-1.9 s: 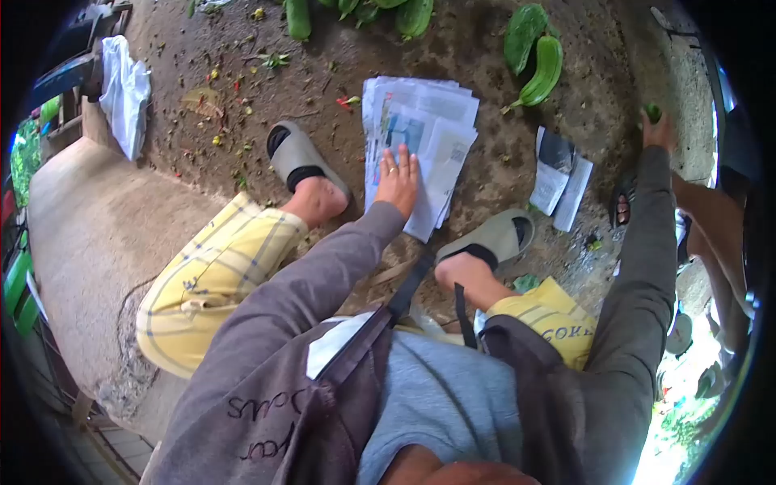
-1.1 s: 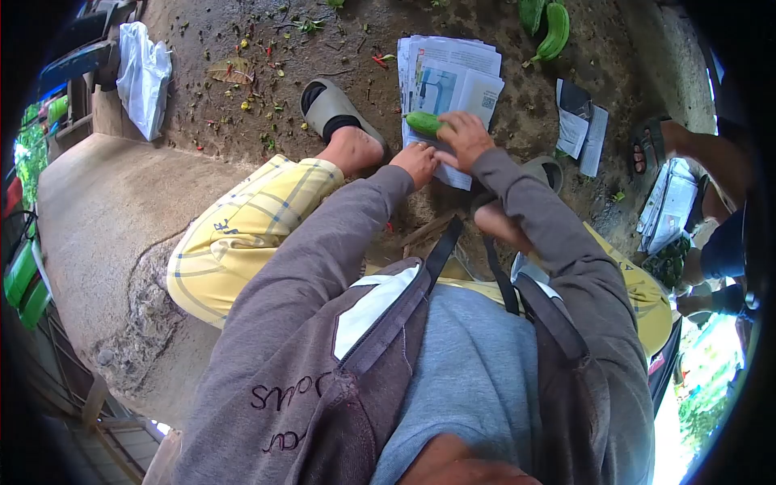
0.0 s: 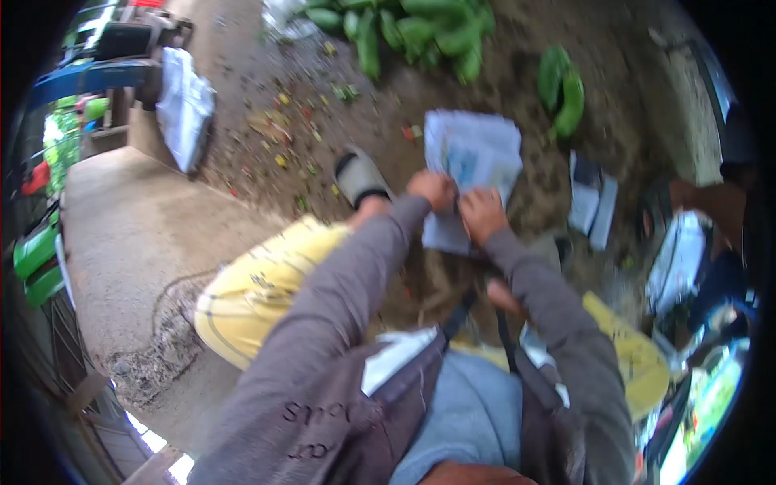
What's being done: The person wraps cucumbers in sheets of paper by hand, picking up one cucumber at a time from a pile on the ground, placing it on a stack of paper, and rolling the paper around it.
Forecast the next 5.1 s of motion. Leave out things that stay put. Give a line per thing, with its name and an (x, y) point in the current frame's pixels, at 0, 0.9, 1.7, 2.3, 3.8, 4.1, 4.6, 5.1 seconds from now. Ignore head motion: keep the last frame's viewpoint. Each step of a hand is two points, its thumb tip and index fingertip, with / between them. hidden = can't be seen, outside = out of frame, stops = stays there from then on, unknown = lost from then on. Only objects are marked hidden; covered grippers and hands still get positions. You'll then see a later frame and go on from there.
curved light green cucumber: (571, 103) (571, 103) (571, 103) (573, 101) (467, 198) (469, 192) hidden hidden
paper sheet with teal and maroon pictures: (470, 176) (475, 195) (622, 138) (618, 150) stops
paper sheet with green graphic: hidden hidden (473, 194) (473, 194) (473, 166) (473, 163) (467, 169) (481, 173)
left hand: (452, 191)/(450, 188) (478, 171)/(475, 167) (456, 237)/(457, 189) (444, 247)/(464, 200) (455, 217)/(453, 210) (454, 196)/(453, 191) (439, 181)/(441, 191) (471, 155)/(473, 156)
right hand: (465, 210)/(465, 205) (482, 179)/(491, 172) (616, 142)/(635, 141) (565, 105)/(587, 107) (480, 216)/(486, 213) (477, 207)/(484, 199) (466, 190)/(467, 170) (480, 168)/(507, 149)

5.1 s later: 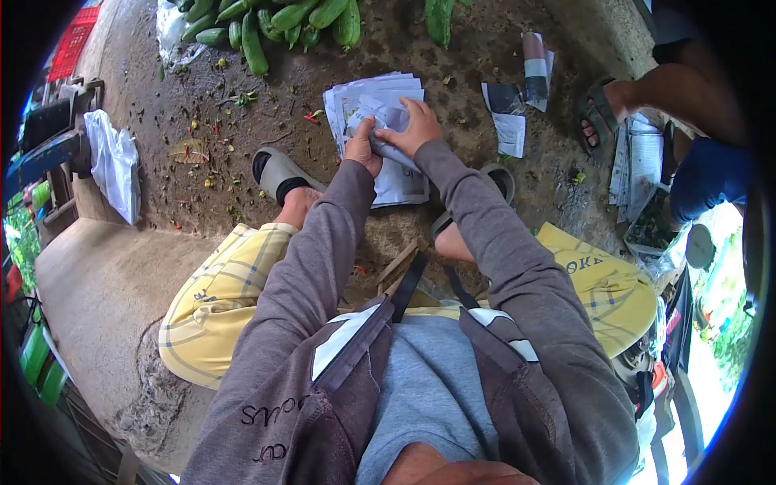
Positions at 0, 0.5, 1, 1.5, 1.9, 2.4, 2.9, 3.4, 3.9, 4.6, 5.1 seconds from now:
dark green ridged cucumber: (439, 19) (439, 19) (439, 19) (420, 14) (380, 103) (374, 158) (382, 166) (379, 167) hidden hidden hidden
paper sheet with green graphic: (386, 131) (555, 115) (546, 141) stops
newsprint sheet with text and photos: hidden (382, 143) (382, 143) (382, 143) (382, 143) (382, 143) (378, 143) (376, 141) (379, 142) (374, 144) (551, 109)
left hand: (370, 117)/(375, 118) (418, 178)/(399, 140) (391, 208)/(394, 167) (384, 211)/(393, 168) (382, 210)/(392, 167) (375, 207)/(379, 181) (375, 205)/(375, 198) (374, 193)/(374, 188) (367, 160)/(363, 154) (356, 125)/(359, 123) (393, 130)/(358, 106)
right hand: (380, 127)/(404, 99) (566, 111)/(568, 107) (497, 44)/(505, 39) (414, 28)/(443, 20) (394, 124)/(394, 92) (399, 166)/(385, 143) (408, 176)/(395, 156) (404, 183)/(405, 178) (388, 183)/(380, 168) (373, 153)/(390, 121) (541, 112)/(564, 113)

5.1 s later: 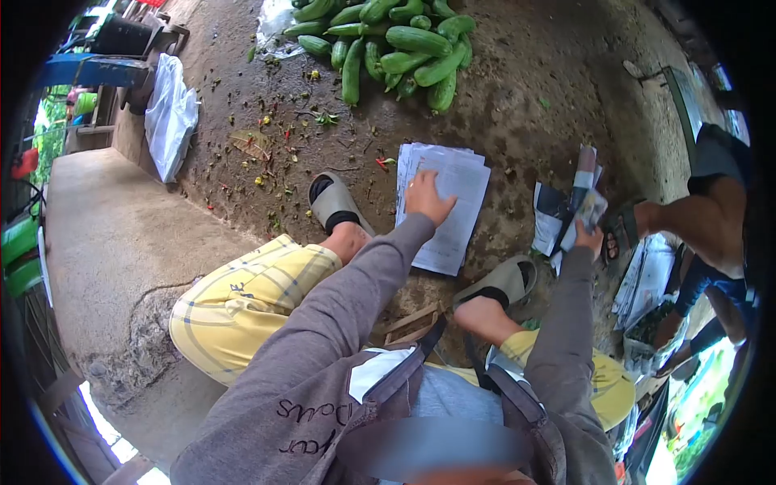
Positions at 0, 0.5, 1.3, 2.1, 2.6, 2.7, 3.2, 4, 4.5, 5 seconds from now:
plump green cucumber: (440, 65) (440, 65) (435, 195) (432, 234) (437, 229) (439, 227) (434, 216) hidden hidden hidden
printed paper sheet with small picture: (446, 216) (446, 216) (446, 216) (446, 203) (447, 200) (447, 199) (439, 201) (446, 203) (609, 210) (603, 220)
left hand: (455, 203)/(432, 170) (421, 217)/(422, 195) (413, 262)/(420, 223) (409, 258)/(408, 253) (421, 244)/(424, 238) (423, 240)/(425, 233) (424, 221)/(425, 216) (432, 190)/(437, 193) (457, 206)/(432, 175) (424, 233)/(425, 199)
right hand: (576, 218)/(594, 223) (461, 67)/(469, 41) (446, 209)/(443, 197) (450, 269)/(450, 259) (453, 251)/(459, 246) (454, 247)/(461, 243) (436, 250)/(438, 240) (443, 203)/(464, 182) (609, 212)/(612, 215) (597, 198)/(621, 203)

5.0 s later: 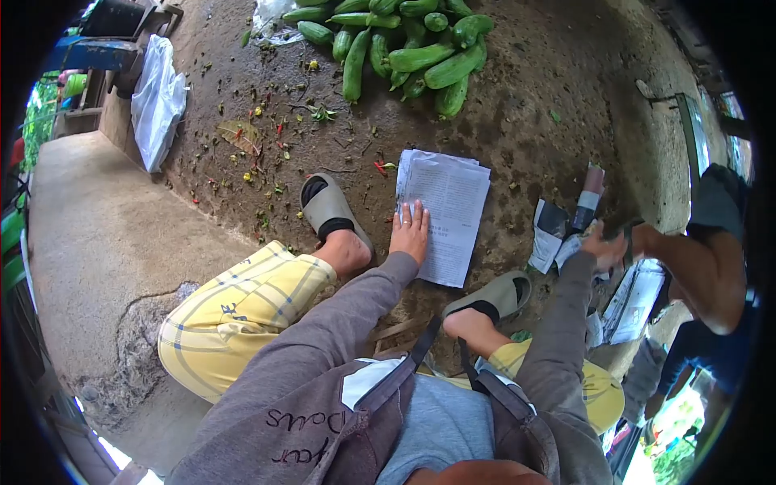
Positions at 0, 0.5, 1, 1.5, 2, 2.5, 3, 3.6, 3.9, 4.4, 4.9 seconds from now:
straight green cucumber: (455, 67) (450, 72) (498, 188) (425, 235) (434, 236) (456, 239) hidden hidden hidden hidden hidden
printed paper sheet with small picture: (601, 243) (594, 253) (586, 262) (586, 262) (586, 262) (586, 262) (586, 262) (586, 262) (586, 262) hidden hidden
white paper sheet with black text: (445, 221) (445, 221) (445, 221) (445, 221) (441, 210) (441, 210) (437, 207) (442, 217) (509, 206) hidden hidden
right hand: (599, 220)/(622, 228) (464, 78)/(455, 57) (505, 181)/(492, 175) (435, 246)/(434, 223) (449, 241)/(448, 241) (430, 248)/(429, 242) (424, 220)/(423, 214) (442, 212)/(466, 187) (503, 214)/(522, 191) (547, 166)/(566, 146) (434, 64)/(420, 42)

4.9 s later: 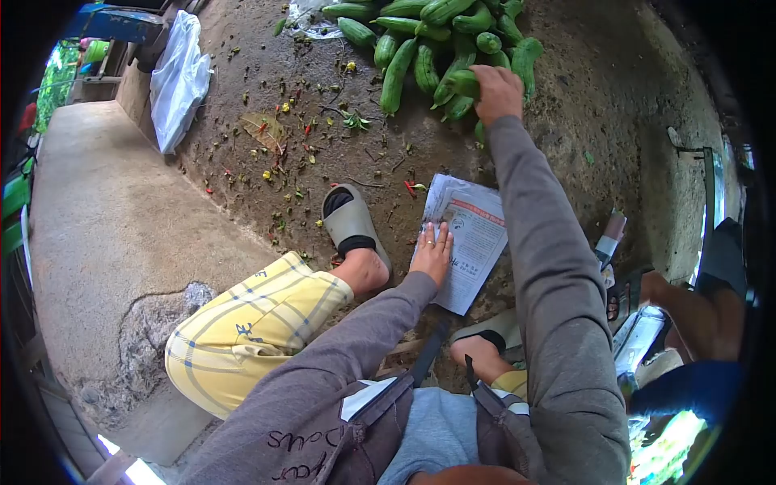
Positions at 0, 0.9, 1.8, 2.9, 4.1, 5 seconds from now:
long green cucumber: (475, 84) (573, 285) (620, 319) (600, 306) (444, 265) (474, 268)
left hand: (442, 254)/(449, 232) (545, 328)/(549, 284) (424, 291)/(441, 279) (432, 291)/(433, 287) (435, 288)/(435, 284) (458, 239)/(458, 235)
right hand: (483, 90)/(472, 65) (604, 264)/(580, 240) (612, 314)/(617, 310) (604, 307)/(603, 298) (456, 297)/(461, 292) (443, 278)/(447, 271)

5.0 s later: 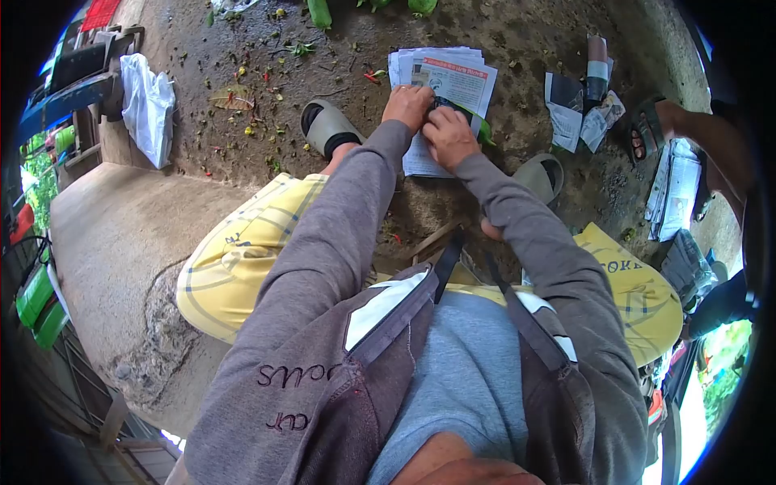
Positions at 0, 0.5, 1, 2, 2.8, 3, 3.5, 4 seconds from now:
long green cucumber: (456, 119) (437, 108) (423, 85) (619, 113) hidden hidden hidden hidden
newspaper sheet with red headline: (453, 97) (449, 96) (435, 112) (605, 138) (609, 106) stops
left hand: (431, 101)/(430, 97) (454, 117)/(448, 124) (426, 100)/(434, 99) (527, 114)/(499, 78) (446, 151)/(431, 105) (445, 149)/(432, 105) (444, 147)/(431, 105) (446, 156)/(431, 106)
right hand: (427, 138)/(428, 130) (442, 110)/(438, 99) (430, 115)/(434, 98) (610, 136)/(623, 132) outside outside outside outside

